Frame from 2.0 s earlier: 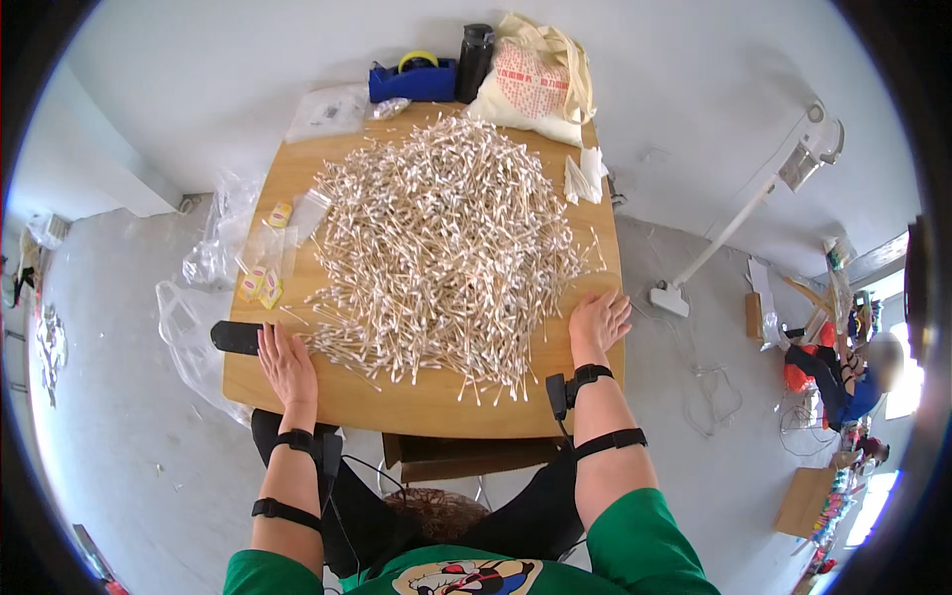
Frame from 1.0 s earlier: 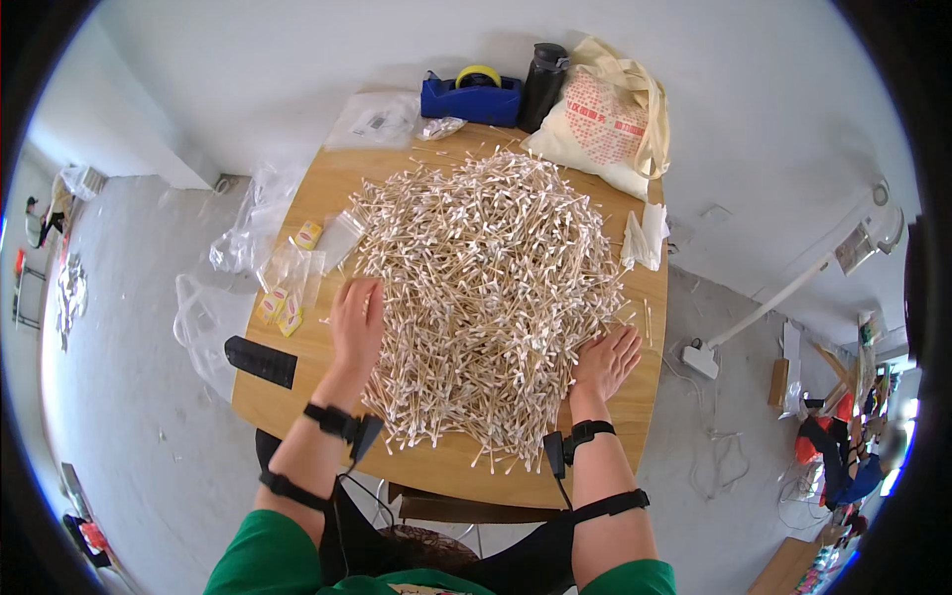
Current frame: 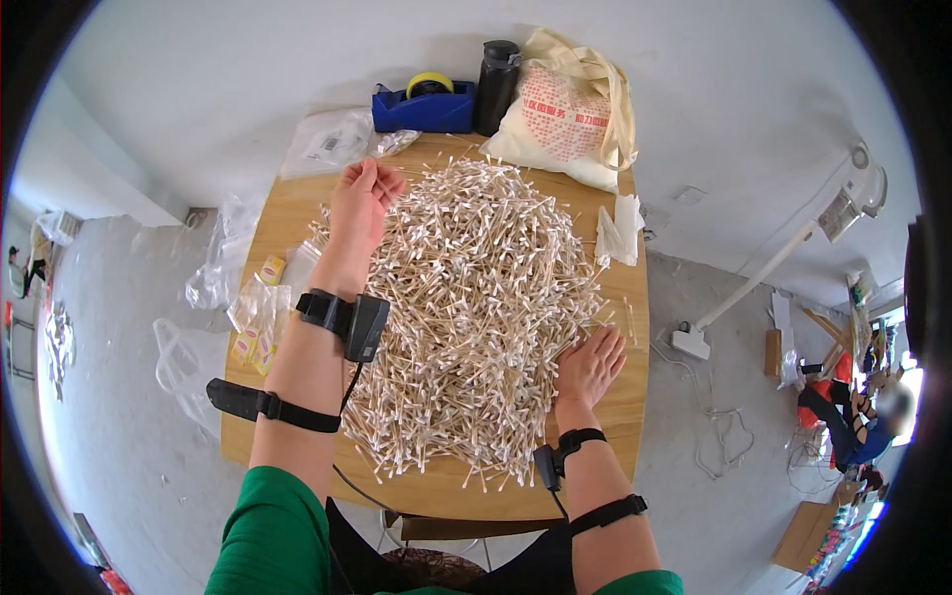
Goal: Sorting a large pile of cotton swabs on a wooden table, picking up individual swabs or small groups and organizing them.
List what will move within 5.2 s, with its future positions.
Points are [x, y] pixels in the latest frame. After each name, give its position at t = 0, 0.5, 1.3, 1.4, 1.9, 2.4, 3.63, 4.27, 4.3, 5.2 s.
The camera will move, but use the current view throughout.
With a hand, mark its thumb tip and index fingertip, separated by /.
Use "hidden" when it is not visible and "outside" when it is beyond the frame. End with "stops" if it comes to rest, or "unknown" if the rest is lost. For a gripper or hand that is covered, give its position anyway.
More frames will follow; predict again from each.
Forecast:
cotton swab: hidden hidden hidden hidden [485, 223] [438, 220] hidden hidden hidden hidden
left hand: [367, 158]/[376, 163] [505, 219]/[499, 188] [443, 288]/[446, 281] [469, 254]/[472, 248] [477, 222]/[481, 224] [448, 224]/[449, 225] [417, 333]/[425, 359] [469, 506]/[475, 496] [469, 506]/[474, 497] [462, 252]/[464, 245]

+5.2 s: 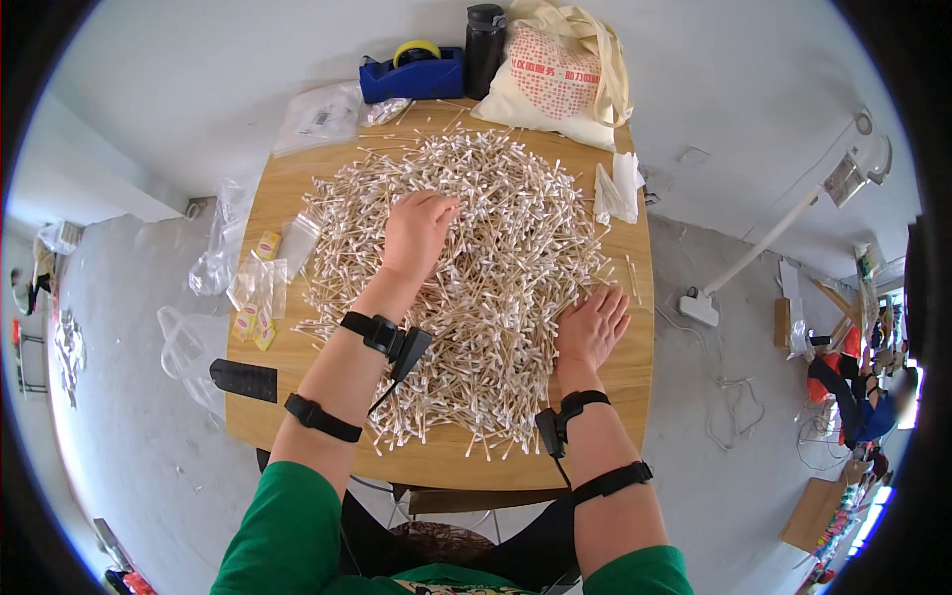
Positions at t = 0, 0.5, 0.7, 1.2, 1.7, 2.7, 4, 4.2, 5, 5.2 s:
cotton swab: [451, 205] [387, 193] [409, 199] hidden hidden hidden hidden hidden hidden hidden
cotton swab: hidden hidden hidden hidden hidden hidden [354, 260] [396, 229] hidden hidden
left hand: [455, 214]/[457, 207] [374, 180]/[382, 182] [395, 189]/[403, 190] [485, 217]/[476, 214] [422, 193]/[426, 199] [213, 481]/[221, 496] [347, 257]/[359, 262] [405, 233]/[397, 230] [312, 299]/[327, 307] [471, 471]/[473, 486]

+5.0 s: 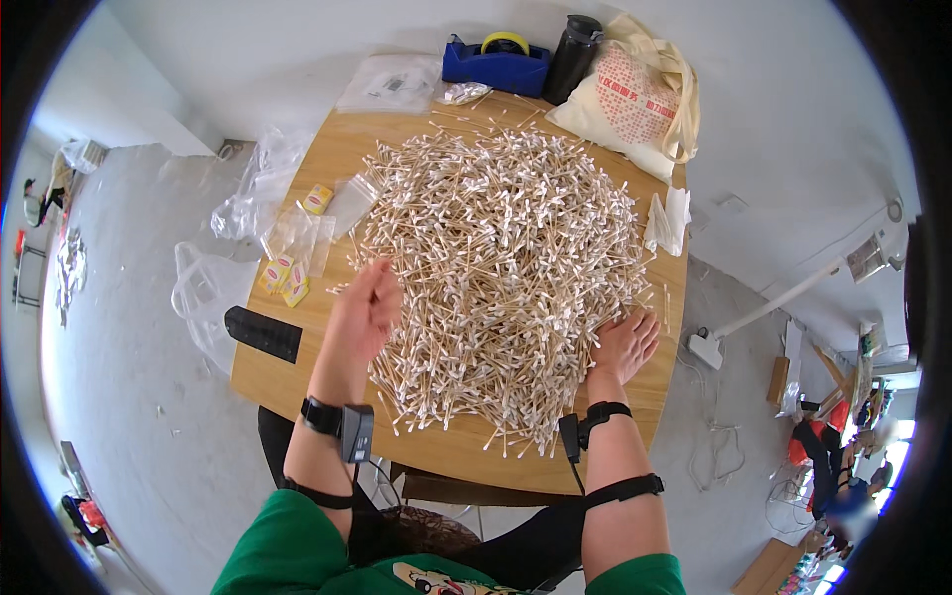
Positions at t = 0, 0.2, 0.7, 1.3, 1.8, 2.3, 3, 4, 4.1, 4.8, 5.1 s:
left hand: [365, 263]/[380, 274] [494, 463]/[488, 479] [482, 467]/[487, 460] [404, 268]/[400, 268] [376, 225]/[376, 228] [387, 238]/[396, 228] [400, 236]/[402, 232] [466, 493]/[483, 497] [464, 529]/[471, 531] [439, 430]/[443, 429] [355, 280]/[361, 276]

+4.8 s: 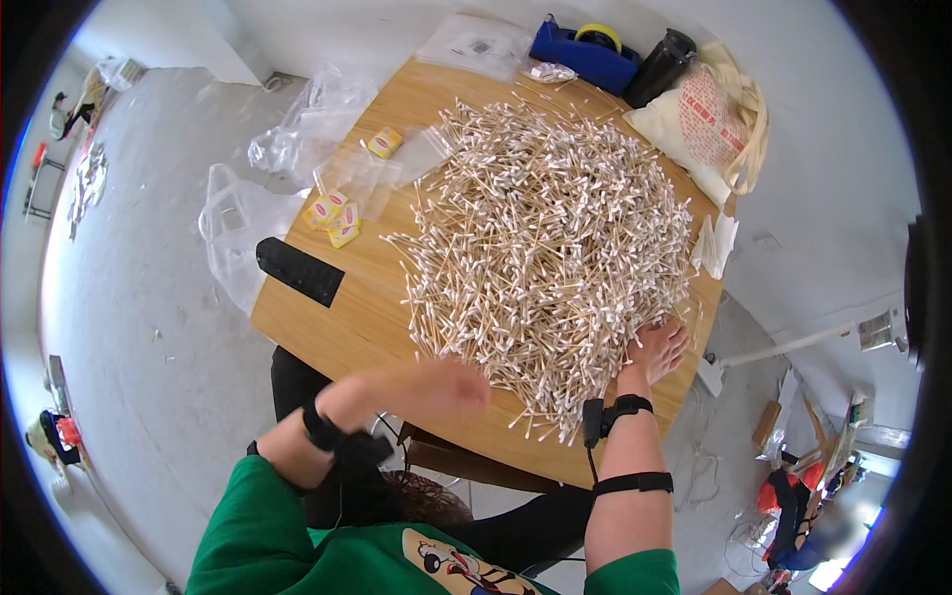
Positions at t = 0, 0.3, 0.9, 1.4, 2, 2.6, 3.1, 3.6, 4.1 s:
handful of cotton swabs: hidden hidden hidden hidden hidden [465, 173] [566, 156] hidden hidden
left hand: [467, 400]/[470, 400] [401, 230]/[408, 228] [417, 233]/[421, 221] [394, 242]/[392, 236] [472, 471]/[470, 465] [482, 186]/[464, 147] [551, 210]/[571, 187] [522, 350]/[545, 344] [498, 168]/[488, 162]

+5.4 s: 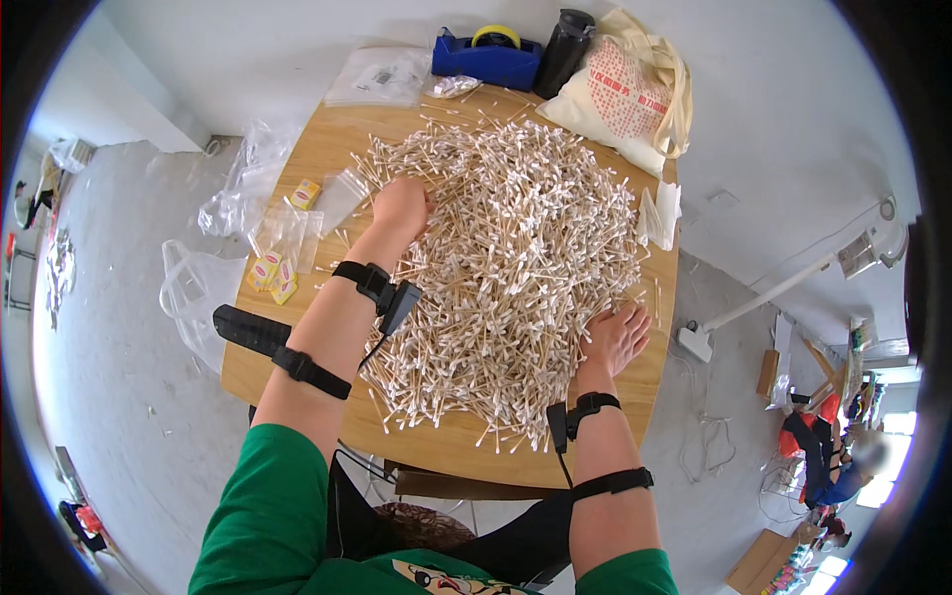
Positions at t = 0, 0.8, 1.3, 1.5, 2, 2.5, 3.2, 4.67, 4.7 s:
left hand: [430, 205]/[422, 205] [405, 205]/[406, 195] [412, 209]/[413, 204] [411, 209]/[413, 201] [428, 391]/[437, 398] [447, 491]/[447, 484] [463, 270]/[455, 229] [432, 332]/[462, 321] [433, 330]/[461, 319]

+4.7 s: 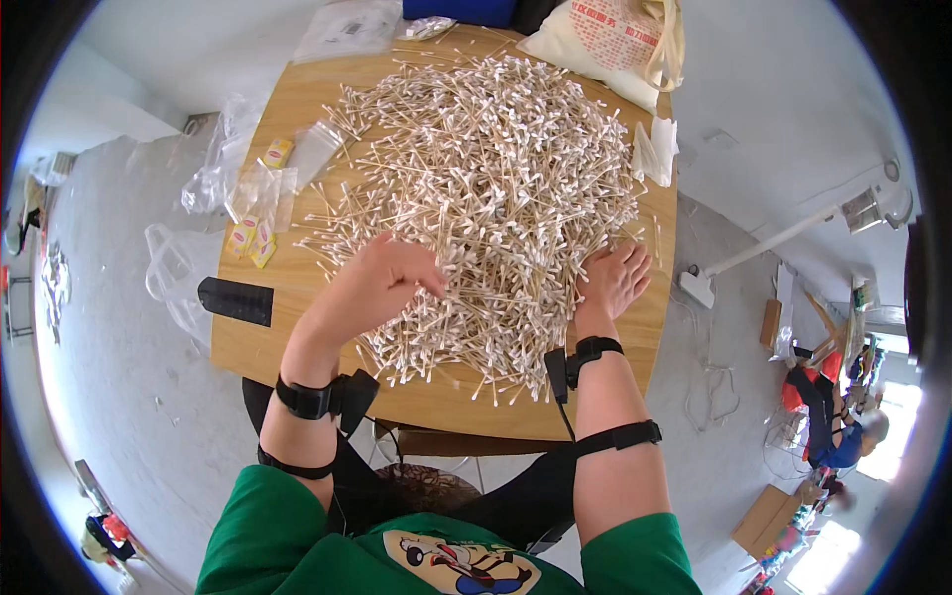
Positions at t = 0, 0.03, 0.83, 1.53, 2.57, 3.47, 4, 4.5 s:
cotton swab: hidden hidden hidden hidden hidden [600, 198] [601, 230] hidden
left hand: [416, 279]/[447, 266] [417, 278]/[447, 264] [354, 355]/[356, 324] [238, 387]/[214, 367] [295, 279]/[270, 272] [291, 281]/[267, 273] unknown
right hand: [608, 249]/[635, 241] [608, 250]/[636, 242] [613, 242]/[638, 238] [633, 242]/[649, 234] [478, 239]/[448, 220] [585, 198]/[591, 178] [597, 238]/[603, 222] [482, 252]/[497, 209]

